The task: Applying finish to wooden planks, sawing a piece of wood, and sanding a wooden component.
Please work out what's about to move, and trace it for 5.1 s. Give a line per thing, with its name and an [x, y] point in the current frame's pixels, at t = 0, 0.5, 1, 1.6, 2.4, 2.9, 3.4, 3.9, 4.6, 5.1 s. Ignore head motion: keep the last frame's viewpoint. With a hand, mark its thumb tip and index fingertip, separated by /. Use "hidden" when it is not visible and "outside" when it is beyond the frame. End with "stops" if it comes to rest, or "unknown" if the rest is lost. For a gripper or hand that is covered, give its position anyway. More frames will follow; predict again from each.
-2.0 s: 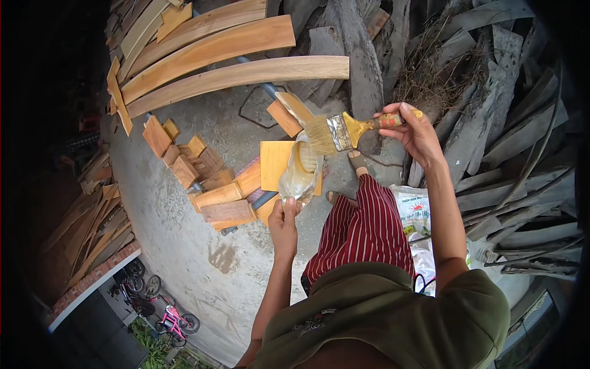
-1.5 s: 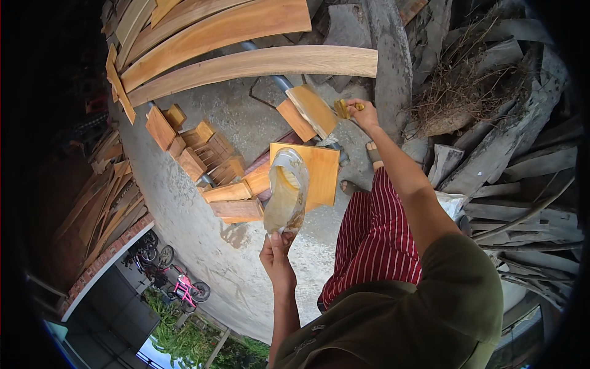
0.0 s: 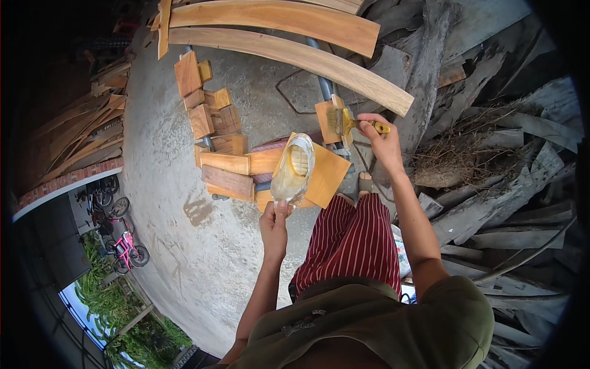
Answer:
yellow-handled paintbrush: [352, 123] [297, 169] [401, 100] [279, 37] [298, 59] [306, 46] [344, 27] [323, 8] [219, 112] [186, 263]
cut white plastic jug of finish: [293, 170] [288, 171] [268, 159] [263, 167] [261, 163] [271, 155] [266, 144] [270, 140] [234, 162] [189, 255]
left hand: [281, 202]/[289, 211] [295, 211]/[288, 209] [265, 187]/[268, 195] [267, 194]/[270, 209] [268, 193]/[270, 206] [278, 184]/[278, 198] [268, 172]/[271, 187] [274, 165]/[274, 180] [226, 188]/[237, 188] [197, 275]/[198, 272]
right hand: [363, 127]/[360, 121] [309, 198]/[296, 195] [399, 100]/[403, 98] [279, 35]/[283, 35] [284, 48]/[296, 51] [313, 42]/[314, 46] [331, 15]/[339, 16] outside/[333, 3] [240, 101]/[236, 100] [196, 268]/[191, 269]

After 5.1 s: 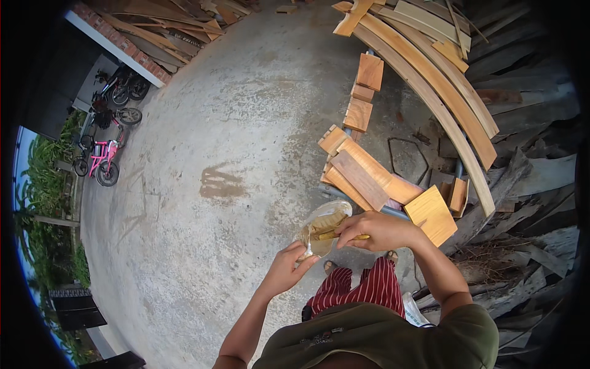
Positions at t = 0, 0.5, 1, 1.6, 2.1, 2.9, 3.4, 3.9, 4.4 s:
yellow-handled paintbrush: [332, 234] [276, 179] [232, 105] [276, 48] [309, 11] outside [370, 3] [397, 32] [400, 35]
cut white plastic jug of finish: [323, 228] [271, 179] [234, 101] [277, 48] [304, 10] outside [365, 1] [396, 29] [396, 32]
wavy live-edge wooden board: [354, 17] [354, 17] [354, 17] [354, 17] [354, 17] [359, 17] [408, 63] [409, 145] [407, 138]
left hand: [316, 260]/[310, 256] [264, 202]/[257, 202] [219, 113]/[213, 118] [257, 45]/[256, 50] [286, 9]/[287, 13] outside outside [387, 8]/[380, 10] [390, 10]/[383, 12]
right hand: [354, 248]/[340, 247] [280, 192]/[277, 183] [230, 109]/[232, 104] [268, 56]/[271, 52] [339, 28]/[341, 26] [361, 24]/[361, 30] [396, 80]/[391, 83] [399, 152]/[396, 152] [405, 151]/[400, 151]

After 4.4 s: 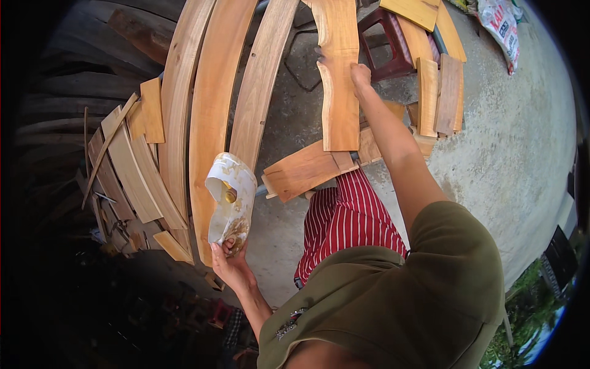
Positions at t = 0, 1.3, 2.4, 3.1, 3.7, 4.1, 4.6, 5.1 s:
yellow-handled paintbrush: [229, 193] [294, 183] [343, 76] outside [246, 190] [278, 2] [260, 109] [250, 112]
cut white plastic jug of finish: [230, 203] [256, 213] [246, 194] [248, 207] [245, 214] [248, 233] [239, 222] [239, 253]
left hand: [211, 245]/[225, 250] [261, 239]/[266, 245] [250, 229]/[261, 230] [257, 239]/[269, 240] [264, 232]/[262, 231] [265, 253]/[268, 257] [255, 248]/[262, 253] [253, 271]/[262, 273]
right hand: [351, 63]/[350, 69] [326, 188]/[322, 172] [351, 82]/[345, 73] outside [264, 177]/[253, 171] [275, 1]/outside [264, 99]/[265, 97] [255, 118]/[250, 111]

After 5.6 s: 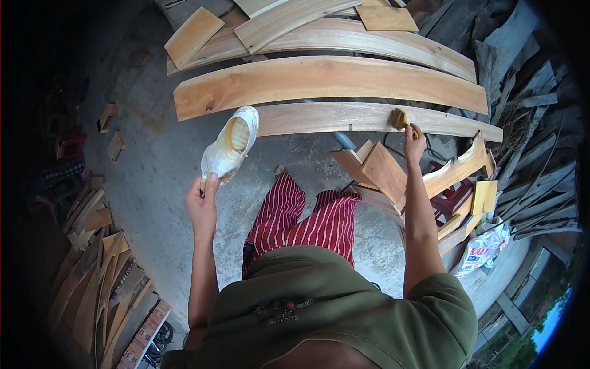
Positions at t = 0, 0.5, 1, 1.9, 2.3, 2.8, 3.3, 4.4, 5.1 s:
yellow-handled paintbrush: [404, 123] [254, 129] [295, 84] [254, 68] [201, 92] [245, 94] [375, 91] [457, 90] [431, 50]
cut white plastic jug of finish: [230, 145] [204, 137] [239, 108] [152, 116] [148, 101] [175, 64] [264, 45] [361, 44] [370, 35]
left hand: [214, 178]/[218, 186] [188, 165]/[194, 173] [237, 130]/[229, 132] [144, 138]/[144, 149] [133, 119]/[133, 131] [152, 83]/[157, 90] [233, 51]/[231, 62] [342, 34]/[336, 39] [364, 42]/[355, 40]
right hand: [409, 125]/[411, 123] [260, 128]/[262, 124] [335, 108]/[328, 91] [256, 74]/[261, 72] [209, 91]/[211, 89] [241, 100]/[246, 95] [385, 91]/[384, 91] [453, 92]/[454, 94] [449, 68]/[444, 62]

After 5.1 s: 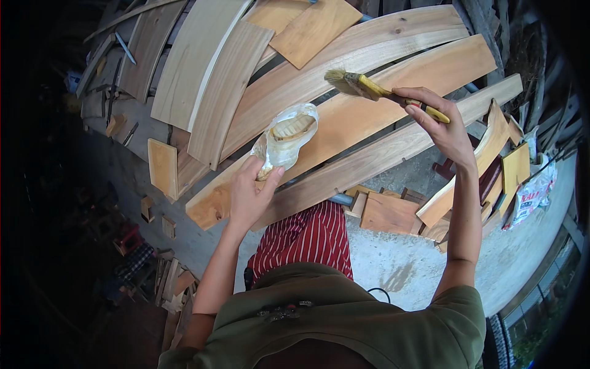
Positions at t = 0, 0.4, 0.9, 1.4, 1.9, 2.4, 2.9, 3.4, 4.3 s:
yellow-handled paintbrush: [378, 90] [295, 157] [371, 52] [436, 23] [251, 129] [228, 161] [184, 193] [139, 253] [138, 199]
cut white plastic jug of finish: [286, 139] [271, 159] [247, 167] [257, 149] [219, 183] [177, 230] [157, 248] [149, 233] [138, 208]
small rectangular wooden panel with a dark knot: [163, 168] [163, 168] [163, 168] [163, 168] [163, 168] [163, 168] [163, 168] [163, 168] [177, 156]
left hand: [280, 170]/[273, 164] [264, 192]/[259, 186] [239, 199]/[237, 198] [246, 183]/[243, 186] [217, 214]/[216, 213] [178, 248]/[181, 245] [158, 262]/[165, 263] [150, 246]/[155, 245] [130, 218]/[135, 220]
right hand: [413, 113]/[404, 99] [330, 162]/[316, 147] [366, 70]/[367, 61] [444, 27]/[443, 25] [263, 135]/[262, 124] [233, 175]/[232, 166] [188, 203]/[186, 197] [144, 255]/[140, 249] [179, 184]/[193, 181]

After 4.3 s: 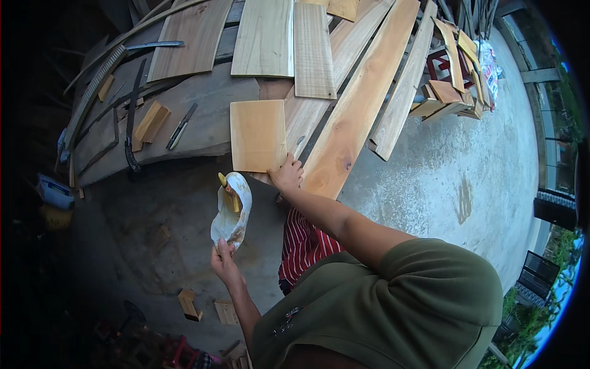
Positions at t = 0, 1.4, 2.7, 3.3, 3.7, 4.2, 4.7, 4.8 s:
yellow-handled paintbrush: [230, 194] [221, 180] [380, 118] [415, 129] [418, 61] [420, 73] [378, 127] [352, 165]
cut white plastic jug of finish: [231, 211] [220, 199] [378, 127] [381, 145] [378, 126] [393, 128] [340, 181] [316, 206]
small rectangular wooden panel with a dark knot: [258, 136] [293, 149] [405, 87] stops
left hand: [219, 239]/[228, 242] [201, 225]/[210, 229] [376, 154]/[366, 162] [380, 162]/[371, 165] [383, 146]/[379, 157] [399, 149]/[395, 158] [351, 206]/[346, 214] [327, 229]/[323, 235]
right hand: [271, 171]/[291, 155] [324, 134]/[320, 131] [394, 120]/[389, 102] [434, 113]/[423, 116] [418, 61]/[418, 59] [424, 76]/[421, 72] [400, 130]/[395, 125] [380, 163]/[371, 159]

